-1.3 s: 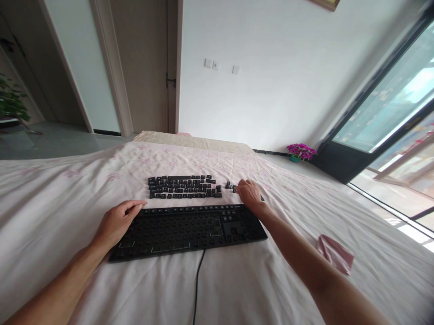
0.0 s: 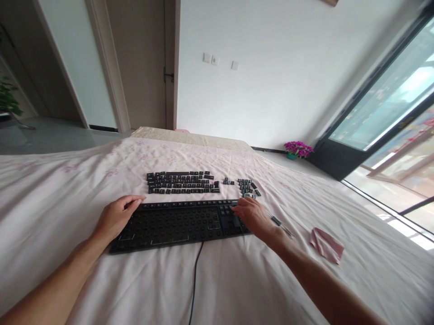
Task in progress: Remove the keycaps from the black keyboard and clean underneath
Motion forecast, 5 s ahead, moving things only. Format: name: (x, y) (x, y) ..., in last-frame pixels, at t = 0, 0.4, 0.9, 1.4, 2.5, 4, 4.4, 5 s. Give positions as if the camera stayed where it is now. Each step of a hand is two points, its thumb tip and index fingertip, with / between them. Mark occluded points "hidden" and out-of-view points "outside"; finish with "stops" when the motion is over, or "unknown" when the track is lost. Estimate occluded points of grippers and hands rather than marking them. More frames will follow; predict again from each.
right hand: (235, 211)/(234, 215) (238, 217)/(232, 216) (236, 212)/(231, 211) (238, 219)/(233, 213) (237, 212)/(233, 212) (236, 212)/(234, 217) (241, 220)/(235, 221) (231, 183)/(229, 183)

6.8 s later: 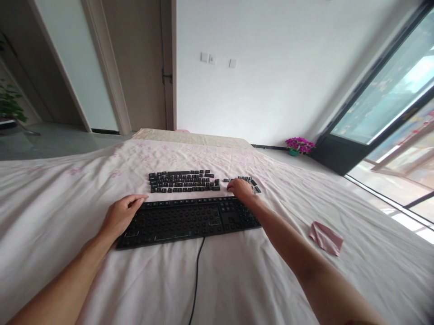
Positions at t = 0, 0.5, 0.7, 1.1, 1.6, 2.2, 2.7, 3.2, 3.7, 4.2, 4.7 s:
black arrow keycap: (229, 189) (232, 216) stops
black arrow keycap: (226, 181) (226, 181) (226, 181) (226, 181) (226, 181) (226, 181) (226, 181) (226, 181) (224, 180) (224, 197) (228, 225)
right hand: (230, 190)/(228, 189) (234, 219)/(230, 215) (233, 220)/(229, 217) (233, 220)/(231, 223) (234, 220)/(230, 218) (233, 220)/(233, 225) (241, 229)/(229, 221) (230, 183)/(228, 182) (225, 179)/(225, 180) (226, 197)/(224, 196) (229, 228)/(227, 228)

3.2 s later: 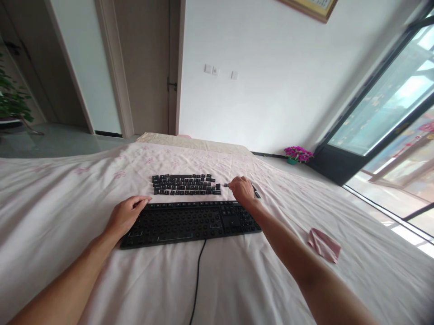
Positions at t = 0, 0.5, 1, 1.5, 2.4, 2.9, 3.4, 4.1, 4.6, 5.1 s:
black arrow keycap: (226, 185) (226, 185) (226, 200) (230, 227) (229, 227) (228, 227) (230, 226) (228, 228) stops
right hand: (231, 187)/(229, 187) (226, 184)/(226, 185) (227, 201)/(225, 199) (230, 231)/(228, 230) (231, 228)/(228, 229) (230, 229)/(228, 230) (232, 227)/(229, 226) (230, 228)/(228, 230) (232, 233)/(229, 232) (237, 240)/(227, 232)

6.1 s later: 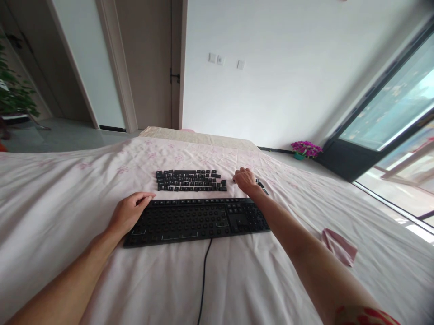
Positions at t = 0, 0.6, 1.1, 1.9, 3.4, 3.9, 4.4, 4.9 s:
black arrow keycap: (235, 180) (244, 216) (243, 224) (240, 226) stops
right hand: (236, 181)/(235, 183) (246, 217)/(242, 214) (246, 224)/(242, 224) (242, 228)/(242, 234) (245, 229)/(240, 229) (247, 230)/(244, 231) (245, 229)/(243, 232) (244, 229)/(241, 230)

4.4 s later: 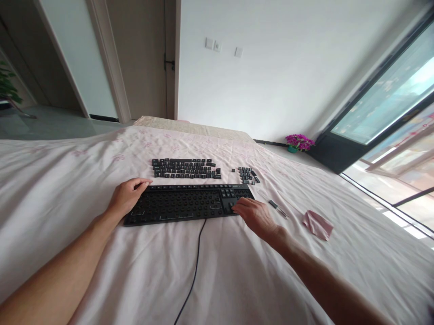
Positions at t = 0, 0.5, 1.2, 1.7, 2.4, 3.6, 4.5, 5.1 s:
right hand: (237, 209)/(235, 213) (236, 210)/(233, 211) (238, 209)/(234, 209) (236, 210)/(233, 211) (239, 213)/(233, 214) (239, 170)/(237, 170) (236, 171)/(233, 170) (232, 172)/(230, 170)

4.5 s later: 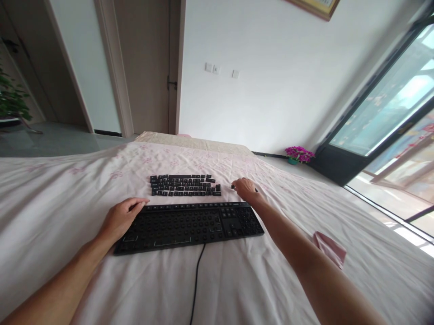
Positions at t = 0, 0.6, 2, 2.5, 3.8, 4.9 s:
black arrow keycap: (233, 187) (231, 187) (243, 225) (241, 232) (240, 231) (239, 235)
right hand: (236, 187)/(233, 186) (232, 188)/(230, 187) (243, 226)/(239, 223) (242, 232)/(238, 232) (244, 230)/(238, 231) (245, 239)/(236, 235)

